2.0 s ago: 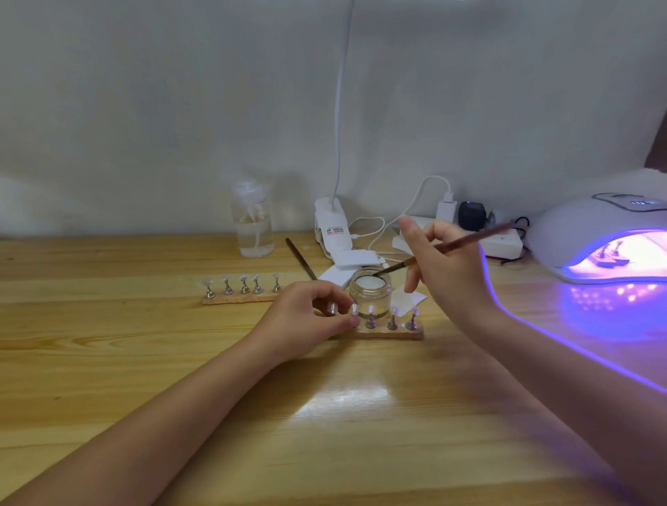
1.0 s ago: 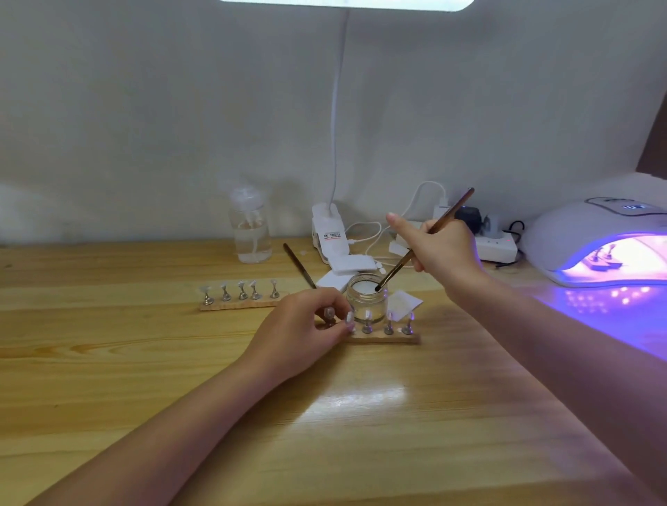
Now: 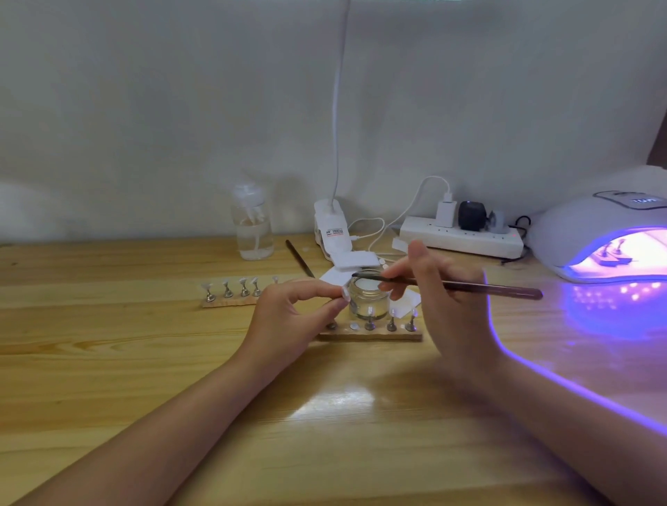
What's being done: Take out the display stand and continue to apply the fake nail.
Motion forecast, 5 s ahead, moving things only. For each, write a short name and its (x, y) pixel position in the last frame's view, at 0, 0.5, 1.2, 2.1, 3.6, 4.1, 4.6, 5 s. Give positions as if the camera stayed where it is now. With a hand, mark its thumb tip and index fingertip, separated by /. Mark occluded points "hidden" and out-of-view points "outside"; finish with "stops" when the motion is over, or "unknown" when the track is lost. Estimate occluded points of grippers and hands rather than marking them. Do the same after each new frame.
brown nail art brush: (448, 285) (443, 297) (433, 298) (443, 297) (436, 303) stops
right hand: (410, 241)/(382, 268) (410, 252)/(380, 291) (398, 252)/(370, 289) (410, 254)/(377, 294) (404, 258)/(371, 292) (400, 260)/(369, 298) (399, 262)/(370, 301) (389, 259)/(366, 293)

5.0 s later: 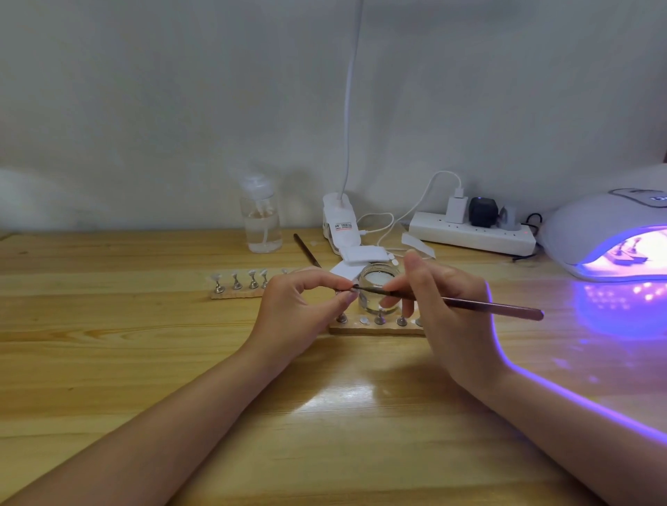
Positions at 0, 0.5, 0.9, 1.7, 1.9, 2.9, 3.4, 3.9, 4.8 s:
brown nail art brush: (448, 302) (451, 305) (447, 304) (449, 301) (458, 304) (456, 294) (451, 295) (455, 300) (483, 279)
right hand: (404, 253)/(380, 286) (401, 254)/(381, 292) (408, 258)/(379, 291) (417, 252)/(382, 283) (424, 251)/(388, 292) (416, 246)/(389, 277) (417, 248)/(385, 282) (419, 250)/(387, 287) (462, 232)/(420, 269)

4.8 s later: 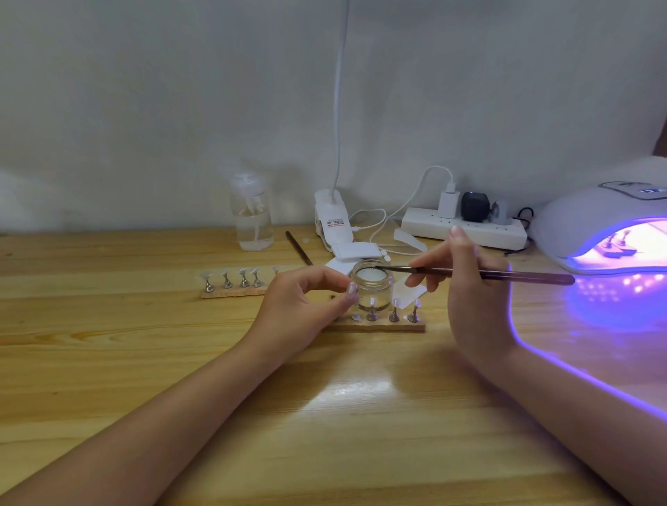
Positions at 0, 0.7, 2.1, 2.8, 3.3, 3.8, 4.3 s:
brown nail art brush: (473, 273) (470, 272) (469, 247) (393, 239) (437, 224) (462, 223) (451, 273)
wooden nail display stand: (372, 324) (373, 324) (357, 331) stops
fake nail on metal peg: (352, 290) (356, 308) (337, 313) stops
fake nail on metal peg: (372, 310) (372, 309) (355, 313) (358, 308) (332, 273) stops
fake nail on metal peg: (394, 311) (395, 310) (378, 317) stops
left hand: (362, 292)/(361, 290) (368, 310)/(356, 283) (364, 320)/(357, 316) (365, 312)/(362, 311) (338, 279)/(346, 267) (336, 279)/(350, 265) (333, 282)/(342, 270)
right hand: (452, 227)/(410, 264) (456, 228)/(414, 261) (415, 214)/(416, 237) (345, 238)/(382, 260) (397, 205)/(421, 238) (429, 187)/(438, 228) (395, 224)/(385, 255)

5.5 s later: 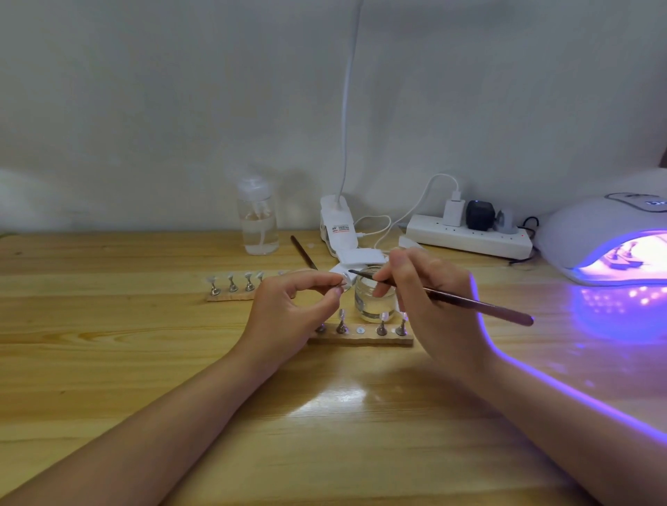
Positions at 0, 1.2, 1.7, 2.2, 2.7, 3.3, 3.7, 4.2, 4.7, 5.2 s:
brown nail art brush: (441, 296) (432, 296) (434, 290) (453, 291) (432, 308) (439, 307) (434, 302) (431, 298) stops
right hand: (385, 250)/(374, 283) (377, 251)/(364, 285) (394, 246)/(370, 276) (413, 242)/(384, 276) (377, 258)/(361, 289) (385, 257)/(365, 295) (385, 253)/(366, 286) (386, 253)/(365, 284) (383, 250)/(366, 282) (390, 245)/(369, 279)

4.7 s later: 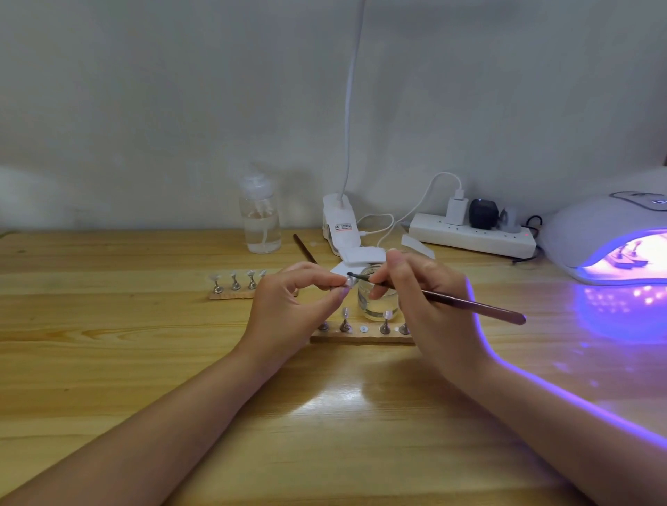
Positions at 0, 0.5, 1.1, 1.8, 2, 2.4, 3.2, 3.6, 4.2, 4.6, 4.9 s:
brown nail art brush: (437, 296) (440, 294) (441, 296) (440, 305) (446, 299) (447, 298) (436, 292) (440, 294) (441, 293) (440, 290) (465, 286)
left hand: (348, 289)/(352, 279) (349, 290)/(352, 280) (348, 288)/(351, 281) (346, 287)/(350, 273) (346, 285)/(352, 268) (342, 283)/(351, 263) (341, 283)/(359, 268) (343, 283)/(359, 270) (346, 286)/(360, 276) stops
right hand: (387, 248)/(371, 280) (395, 243)/(373, 277) (399, 249)/(370, 280) (392, 257)/(366, 294) (402, 249)/(377, 282) (403, 253)/(375, 293) (393, 239)/(370, 273) (395, 237)/(372, 277) (394, 245)/(370, 280) (393, 244)/(369, 279) (427, 228)/(391, 278)

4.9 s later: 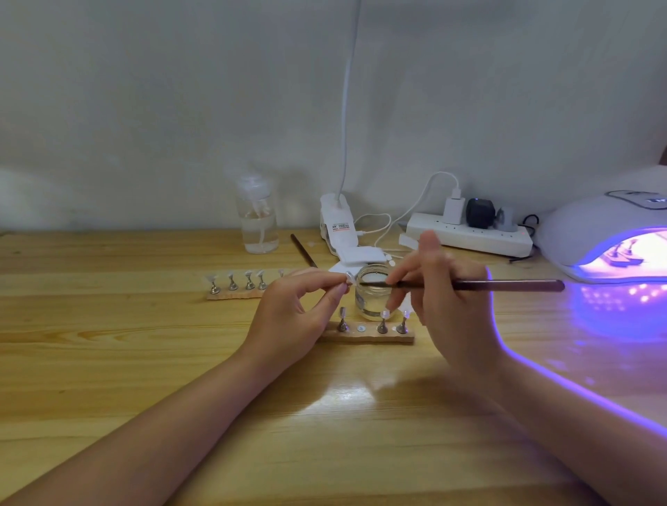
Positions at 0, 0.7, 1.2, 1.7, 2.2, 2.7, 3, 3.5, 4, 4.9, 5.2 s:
brown nail art brush: (462, 285) (410, 303) (410, 316) (402, 326) (420, 324) (413, 323) (413, 319) (463, 240) (403, 244) (469, 234) (450, 274)
fake nail on metal peg: (348, 281) (357, 290) (363, 308) (361, 317) stops
fake nail on metal peg: (382, 322) (382, 322) (385, 316) (384, 320) (384, 320) (372, 312) (367, 304) (350, 286) stops
left hand: (343, 289)/(356, 275) (359, 297)/(370, 285) (347, 319)/(352, 283) (362, 338)/(356, 295) (358, 338)/(355, 297) (374, 338)/(370, 294) (375, 318)/(378, 309) (349, 296)/(356, 285) (346, 297)/(350, 289) stops
right hand: (423, 227)/(387, 277) (353, 302)/(364, 279) (359, 312)/(366, 293) (354, 324)/(363, 304) (373, 318)/(385, 306) (360, 308)/(369, 298) (360, 302)/(366, 291) (422, 205)/(392, 239) (358, 241)/(391, 260) (435, 197)/(419, 228) (400, 239)/(381, 260)

